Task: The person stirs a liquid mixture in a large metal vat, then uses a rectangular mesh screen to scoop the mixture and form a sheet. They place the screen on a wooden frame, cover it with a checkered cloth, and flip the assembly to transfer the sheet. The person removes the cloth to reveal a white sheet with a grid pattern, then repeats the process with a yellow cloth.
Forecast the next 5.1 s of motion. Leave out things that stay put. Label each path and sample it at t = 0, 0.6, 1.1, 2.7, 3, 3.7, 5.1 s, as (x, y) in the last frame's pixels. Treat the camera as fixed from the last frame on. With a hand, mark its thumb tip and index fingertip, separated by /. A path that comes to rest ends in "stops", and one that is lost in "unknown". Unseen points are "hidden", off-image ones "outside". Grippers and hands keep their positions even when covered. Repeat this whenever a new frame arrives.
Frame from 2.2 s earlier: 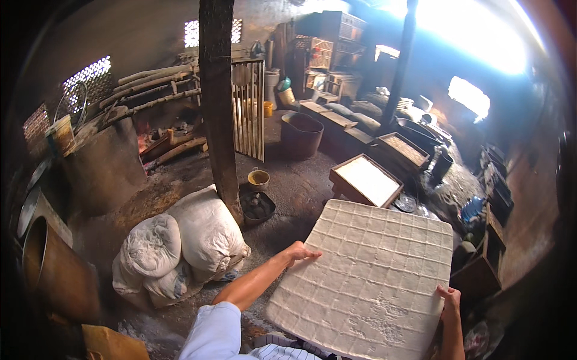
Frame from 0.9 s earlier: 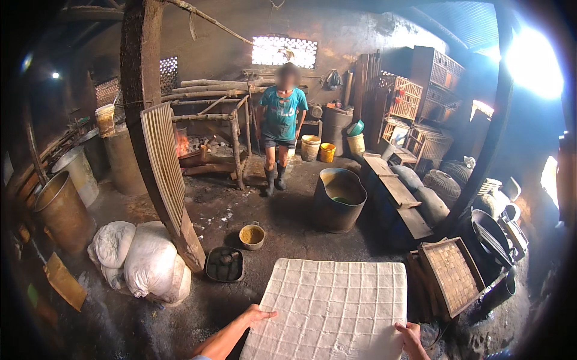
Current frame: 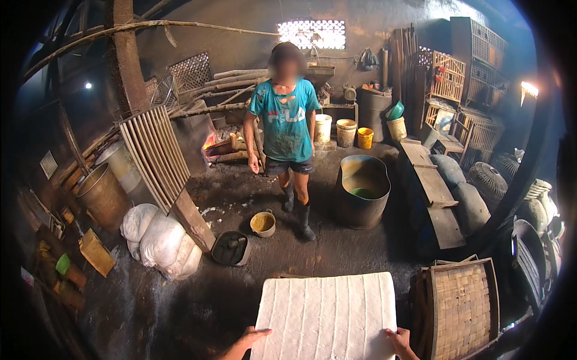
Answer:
white grid-patterned tofu slab: (326, 319) (332, 331) (327, 342) (327, 331) (327, 331) hidden hidden
left hand: (273, 331)/(258, 333) (284, 342)/(269, 344) (274, 348)/(268, 348) outside outside outside (63, 304)/(63, 305)
right hand: (387, 330)/(387, 334) (390, 338)/(390, 342) (385, 335)/(386, 336) (404, 345)/(401, 350) outside (176, 357)/(180, 359) (75, 266)/(76, 267)

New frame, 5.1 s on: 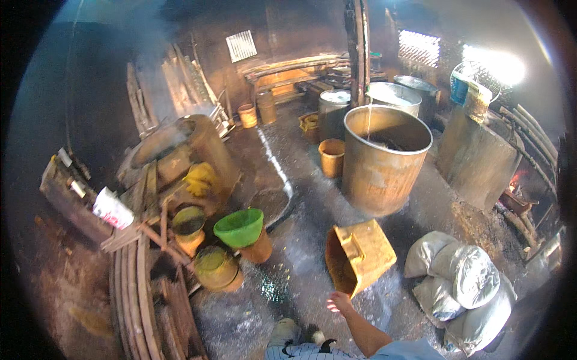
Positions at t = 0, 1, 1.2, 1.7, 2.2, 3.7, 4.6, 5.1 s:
dark yellowish wooden board: hidden (320, 95) (320, 95) (320, 95) (320, 95) (316, 87) (347, 85) (366, 82)
left hand: (239, 354)/(240, 354) (273, 154)/(273, 154) (268, 154)/(268, 155) (266, 123)/(267, 124) (287, 90)/(287, 91) (314, 86)/(314, 87) (338, 86)/(337, 88) (362, 87)/(360, 89)
right hand: (335, 297)/(333, 295) (349, 190)/(344, 193) (332, 154)/(330, 155) (318, 119)/(318, 120) (316, 107)/(316, 108) (323, 86)/(324, 88) (355, 90)/(355, 91) (384, 83)/(385, 84)

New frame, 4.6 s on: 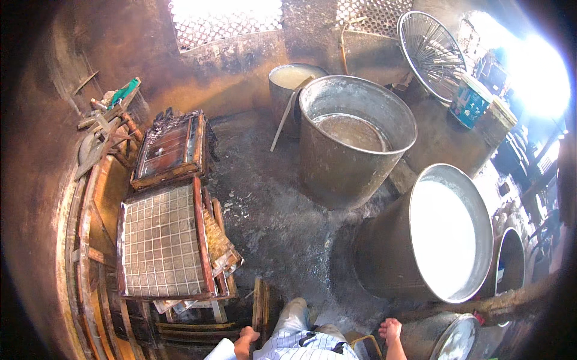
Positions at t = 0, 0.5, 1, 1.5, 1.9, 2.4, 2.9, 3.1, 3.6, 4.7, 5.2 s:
dark yellowish wooden board: (262, 308) (252, 232) (238, 207) (213, 185) stops
dark checkered cloth: (176, 120) (176, 120) (176, 120) (176, 120) (159, 125) (168, 133) (175, 138) (172, 138) (171, 133) (140, 66) (132, 102)
reddish-brown wooden press lid: (167, 151) (167, 151) (167, 151) (167, 151) (167, 151) (167, 151) (167, 151) (165, 156) (169, 151) (177, 141) (177, 141)
left hand: (258, 334)/(251, 332) (266, 257)/(262, 260) (254, 238)/(252, 245) (202, 144)/(202, 146) (197, 111)/(197, 113) (187, 150)/(184, 156) (195, 147)/(203, 147) (193, 144)/(201, 144) (191, 133)/(197, 130) unknown
right hand: (387, 322)/(386, 320) (362, 212)/(361, 212) (308, 144)/(307, 145) (246, 93)/(246, 95) (226, 92)/(227, 94) (196, 125)/(192, 127) (198, 125)/(195, 128) (196, 123)/(193, 126) (199, 117)/(196, 119) (187, 86)/(185, 87) (135, 92)/(130, 104)

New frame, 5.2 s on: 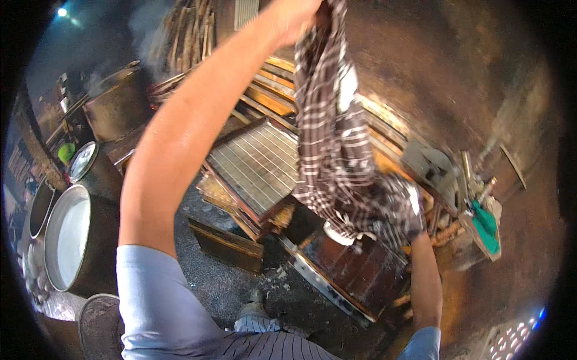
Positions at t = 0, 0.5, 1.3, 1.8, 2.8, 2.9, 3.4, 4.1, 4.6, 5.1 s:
dark checkered cloth: (341, 153) (248, 175) (248, 175) (248, 175) hidden hidden hidden hidden hidden hidden
reddish-brown wooden press lid: (347, 268) (347, 268) (349, 255) (283, 184) (247, 159) stops
yellow cloth: (375, 216) (375, 216) (375, 216) (375, 216) (350, 246) (348, 248) (348, 247) (318, 230) (307, 209) (372, 271)
left hand: outside (262, 222)/(261, 224) (298, 240)/(292, 243) (221, 194)/(220, 195) (318, 271)/(320, 265) (335, 280)/(337, 272) (333, 261)/(333, 257) (323, 247)/(325, 238) (288, 182)/(289, 175) (286, 231)/(281, 226)
right hand: (396, 184)/(381, 174) (278, 212)/(276, 198) (381, 317)/(377, 319) (339, 235)/(338, 233) (367, 267)/(370, 266) (371, 257)/(375, 255) (362, 219)/(364, 222) (360, 272)/(364, 255) (358, 272)/(358, 258) (361, 267)/(361, 261)

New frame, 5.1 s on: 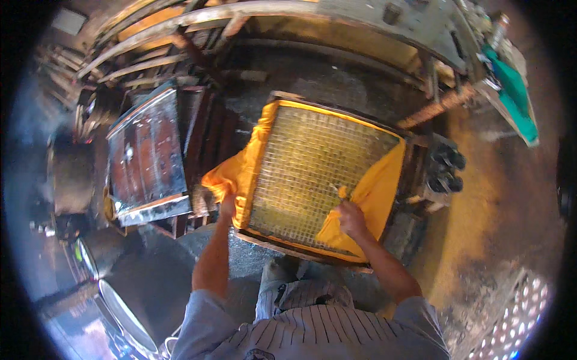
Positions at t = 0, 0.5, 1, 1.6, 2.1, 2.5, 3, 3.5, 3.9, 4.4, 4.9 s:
yellow cloth: (365, 202) (395, 200) (395, 200) (395, 200) (395, 200) (395, 200) (325, 182) (338, 161) (335, 171) (327, 188) (325, 189)
woven bamboo mat: (316, 175) (316, 175) (328, 190) (202, 170) (132, 171) (146, 153) stops
left hand: (237, 196)/(231, 189) (270, 206)/(261, 192) (270, 209)/(257, 193) (75, 227)/(77, 206) (111, 217)/(107, 215) (240, 245)/(242, 240) (257, 182)/(259, 163) (255, 78)/(256, 79) (284, 87)/(283, 77) (271, 140)/(272, 130) (274, 141)/(275, 132)
right hand: (340, 215)/(337, 208) (372, 277)/(372, 274) (383, 297)/(381, 294) (336, 275)/(349, 245) (187, 192)/(189, 185) (345, 254)/(347, 252) (379, 236)/(383, 229) (473, 133)/(464, 130) (429, 134)/(434, 122) (397, 180)/(397, 170) (398, 175)/(399, 171)

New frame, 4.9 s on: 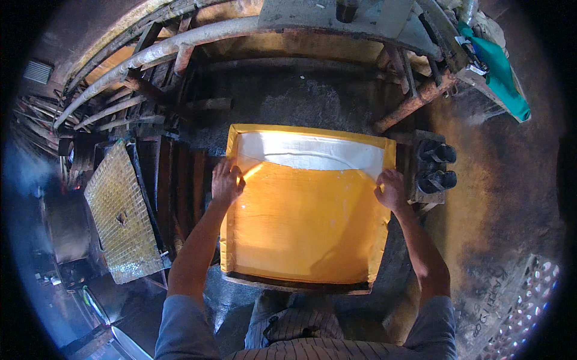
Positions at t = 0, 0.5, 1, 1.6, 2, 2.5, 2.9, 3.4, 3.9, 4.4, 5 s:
yellow cloth: (305, 218) (303, 233) (299, 262) (294, 315) (300, 308) (298, 273) (369, 224) (406, 204) (192, 193) (392, 255) (260, 216)
left hand: (240, 179)/(239, 169) (227, 198)/(221, 190) (227, 250)/(222, 244) (214, 320)/(216, 315) (217, 322)/(218, 315) (199, 236)/(201, 228) (210, 198)/(219, 200) (213, 198)/(217, 198) (163, 181)/(160, 178) (230, 276)/(228, 271) (202, 269)/(198, 262)
right hand: (382, 187)/(382, 183) (394, 211)/(396, 208) (379, 257)/(384, 252) (369, 337)/(365, 333) (355, 331)/(359, 326) (376, 270)/(379, 264) (379, 212)/(379, 205) (439, 194)/(437, 189) (384, 247)/(383, 245) (404, 265)/(402, 266) (330, 336)/(334, 333)

